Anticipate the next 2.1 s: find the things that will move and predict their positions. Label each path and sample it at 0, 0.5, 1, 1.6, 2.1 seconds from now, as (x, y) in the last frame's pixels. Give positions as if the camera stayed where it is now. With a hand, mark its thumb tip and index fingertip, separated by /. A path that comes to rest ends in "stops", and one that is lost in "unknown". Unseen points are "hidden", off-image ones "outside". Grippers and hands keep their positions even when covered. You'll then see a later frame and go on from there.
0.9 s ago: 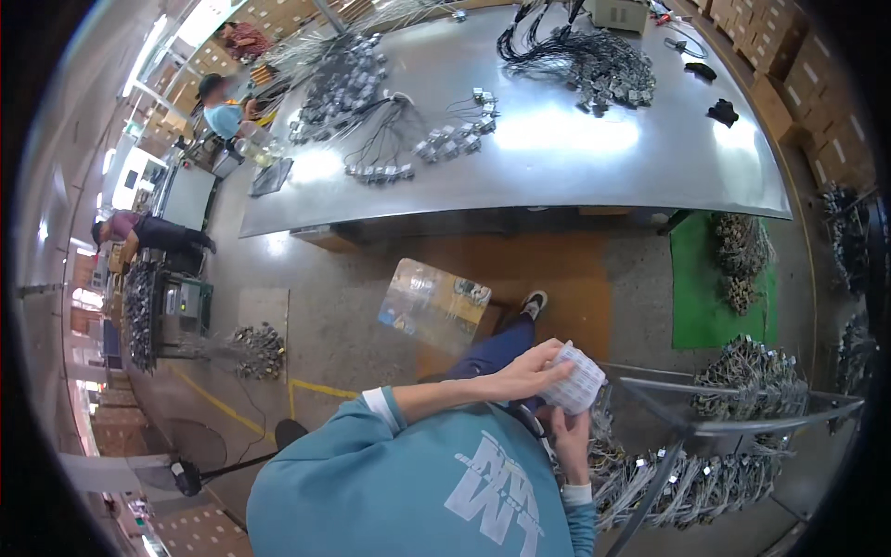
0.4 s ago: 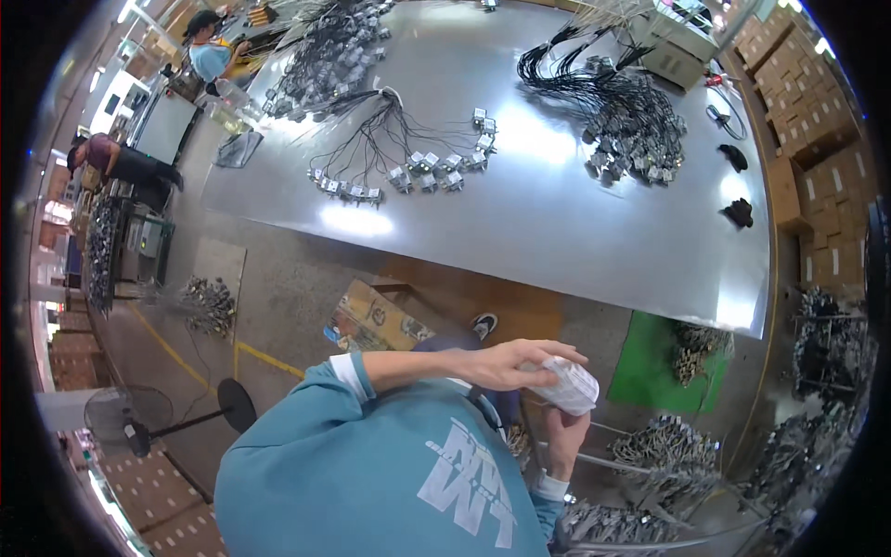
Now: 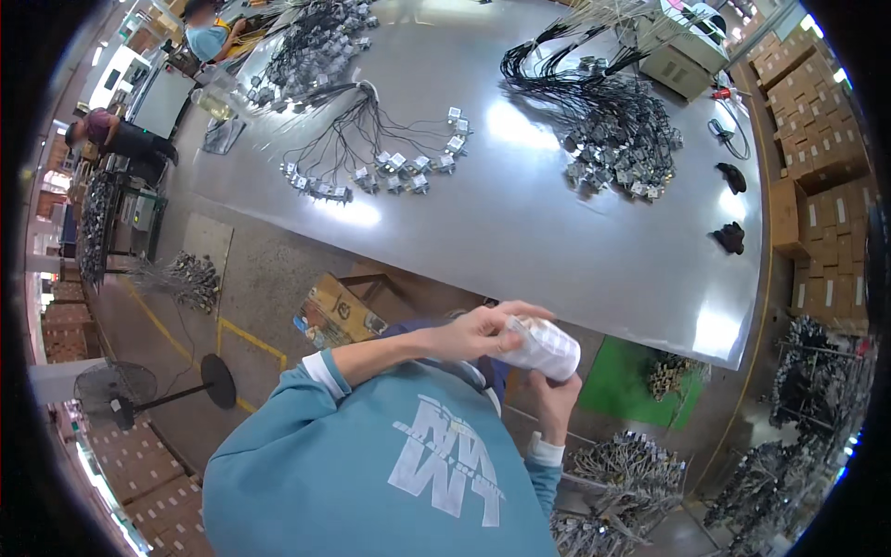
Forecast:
roll of white labels: (540, 348) (567, 274) (531, 238) (451, 184) (478, 168)
left hand: (519, 343)/(542, 341) (549, 274)/(568, 263) (384, 191)/(401, 187) (141, 153)/(153, 134) (123, 186)/(135, 170)
right hand: (531, 369)/(540, 355) (556, 300)/(568, 280) (529, 265)/(548, 246) (485, 229)/(499, 209) (491, 215)/(495, 211)

